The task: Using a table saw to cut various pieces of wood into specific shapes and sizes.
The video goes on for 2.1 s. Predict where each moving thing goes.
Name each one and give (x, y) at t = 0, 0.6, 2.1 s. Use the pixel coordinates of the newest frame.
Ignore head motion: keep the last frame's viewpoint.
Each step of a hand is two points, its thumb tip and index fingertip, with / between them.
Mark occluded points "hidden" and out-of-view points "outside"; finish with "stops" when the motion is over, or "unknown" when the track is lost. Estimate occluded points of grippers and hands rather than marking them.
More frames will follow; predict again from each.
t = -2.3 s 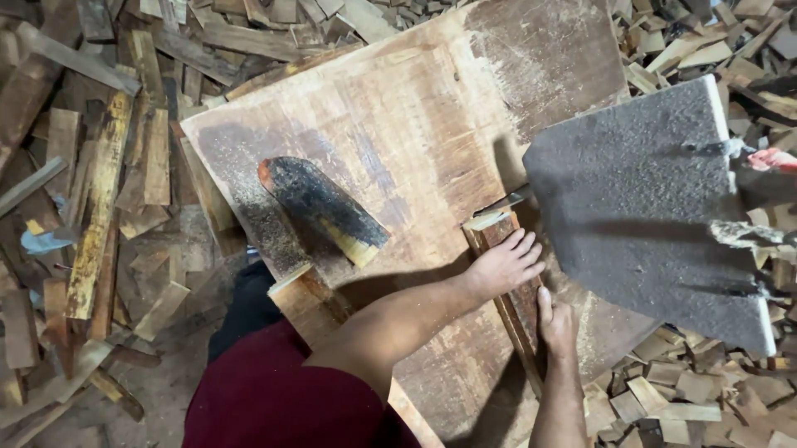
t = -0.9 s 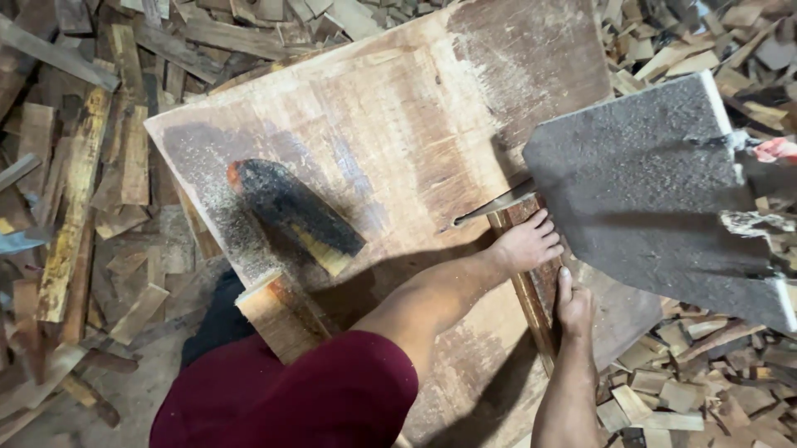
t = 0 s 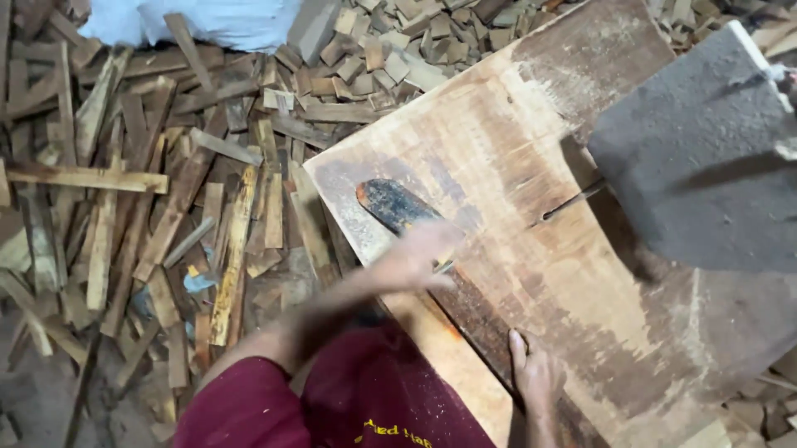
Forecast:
dark brown short plank: (504, 348) (513, 370) (464, 376)
blackened wood offcut with orange tip: (398, 209) (413, 199) hidden
left hand: (452, 283)/(461, 236) (388, 214)/(391, 199) (347, 269)/(362, 244)
right hand: (515, 337)/(520, 335) (517, 335)/(527, 332) (434, 251)/(462, 211)

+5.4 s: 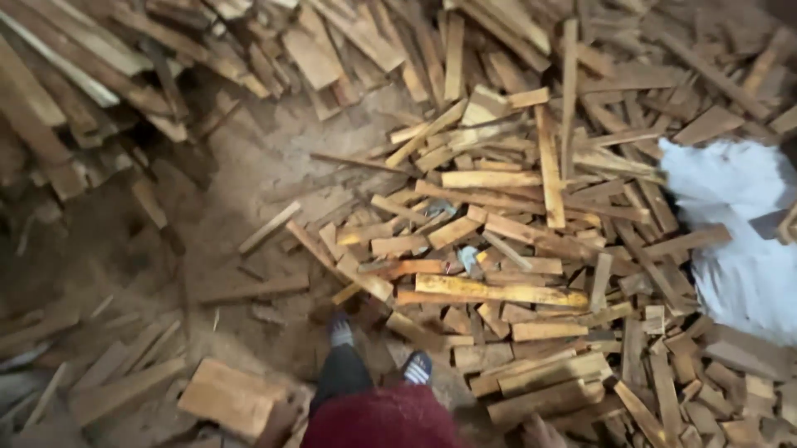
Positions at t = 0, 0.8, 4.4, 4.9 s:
pair of long tapered orange-brown planks: (498, 202) (498, 202) hidden (458, 274)
left hand: (305, 386)/(306, 393) (271, 326)/(272, 326) unknown
right hand: (522, 422)/(517, 433) (446, 439)/(436, 438) (427, 225)/(419, 224) unknown

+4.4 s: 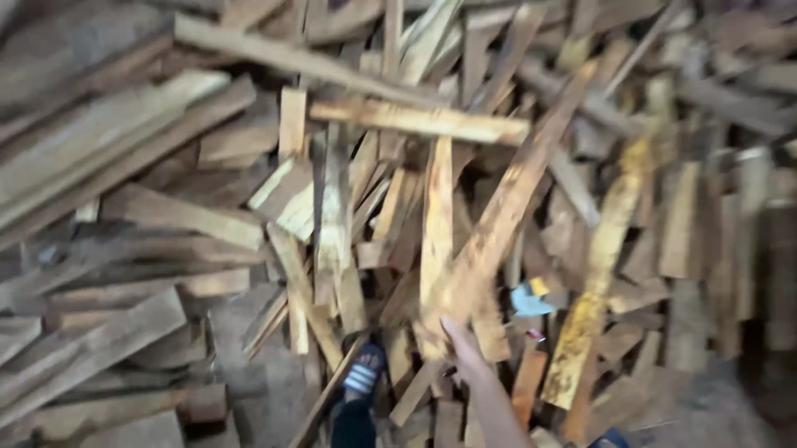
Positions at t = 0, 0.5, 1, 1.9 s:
pair of long tapered orange-brown planks: hidden (552, 376) outside (631, 431)

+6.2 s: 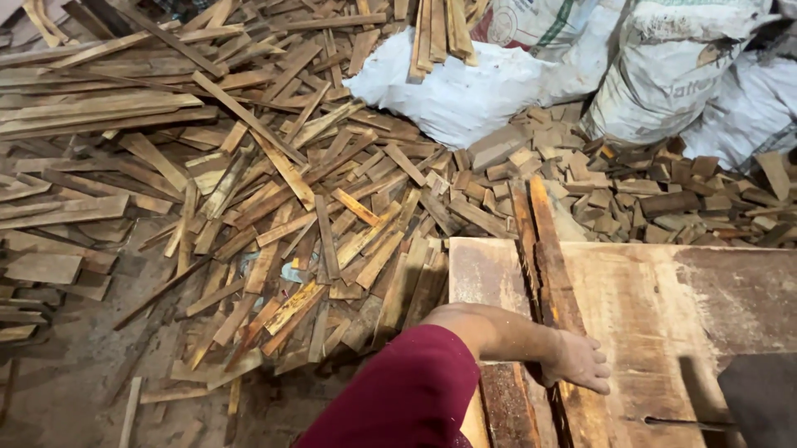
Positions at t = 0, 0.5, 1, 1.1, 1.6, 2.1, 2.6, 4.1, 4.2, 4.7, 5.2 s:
pair of long tapered orange-brown planks: (557, 317) (566, 312) (556, 313) (557, 341) (584, 331) (605, 355) (590, 282) (628, 225) (628, 224) (638, 218) (616, 225)
left hand: (545, 381)/(602, 391) (553, 384)/(613, 395) (541, 371)/(597, 380) (537, 362)/(578, 369) (562, 379)/(624, 370) (577, 398)/(632, 396) (547, 304)/(597, 284) (608, 185)/(604, 194) (612, 186)/(605, 195) (628, 188)/(617, 197) (607, 195)/(598, 194)

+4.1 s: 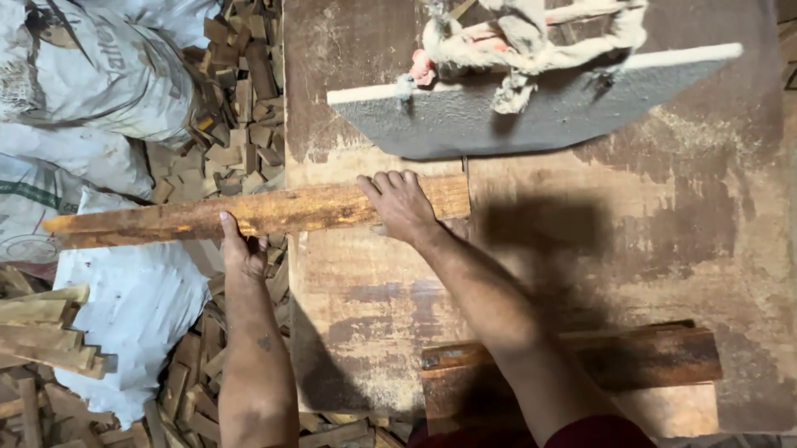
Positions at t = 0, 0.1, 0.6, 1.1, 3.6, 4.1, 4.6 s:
dark brown short plank: (573, 363) (573, 363) (573, 363) (573, 363) (573, 363) (572, 357) (545, 290)
pair of long tapered orange-brown planks: (268, 212) (267, 211) (258, 197) (265, 258) (397, 341) (413, 312) (396, 328)
left hand: (221, 214)/(236, 207) (221, 212)/(238, 207) (221, 195)/(237, 193) (229, 246)/(233, 239) (469, 336)/(444, 288) (519, 407)/(504, 350) (489, 327)/(472, 272)
right hand: (377, 234)/(363, 176) (378, 228)/(363, 171) (378, 208)/(372, 155) (396, 278)/(386, 219) unknown

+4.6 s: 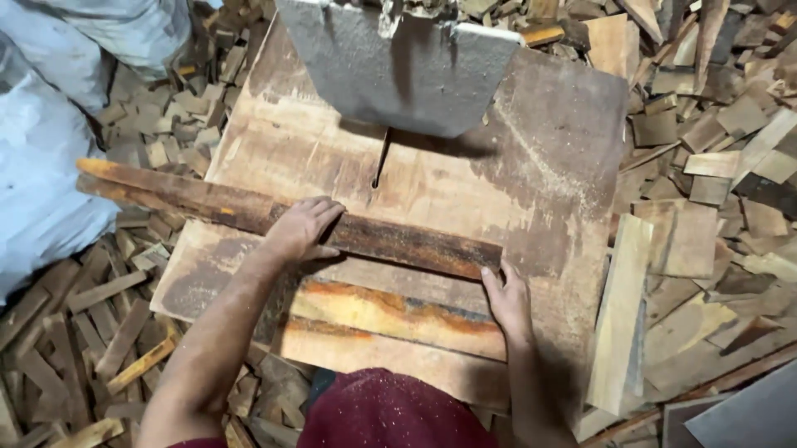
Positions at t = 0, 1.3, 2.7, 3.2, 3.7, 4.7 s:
dark brown short plank: (392, 241) (399, 217) (418, 229) (457, 224) (456, 205) (461, 185)
pair of long tapered orange-brown planks: (255, 214) (258, 203) (285, 206) (330, 197) (334, 183) (344, 157)
left hand: (338, 256)/(340, 205) (334, 237)/(335, 187) (279, 225)/(276, 179) (318, 212)/(315, 169) (322, 207)/(318, 165) (332, 182)/(329, 134)
right hand: (486, 267)/(496, 254) (486, 225)/(497, 229) (375, 246)/(389, 201) (423, 243)/(439, 195) (427, 225)/(441, 174) (432, 210)/(450, 157)

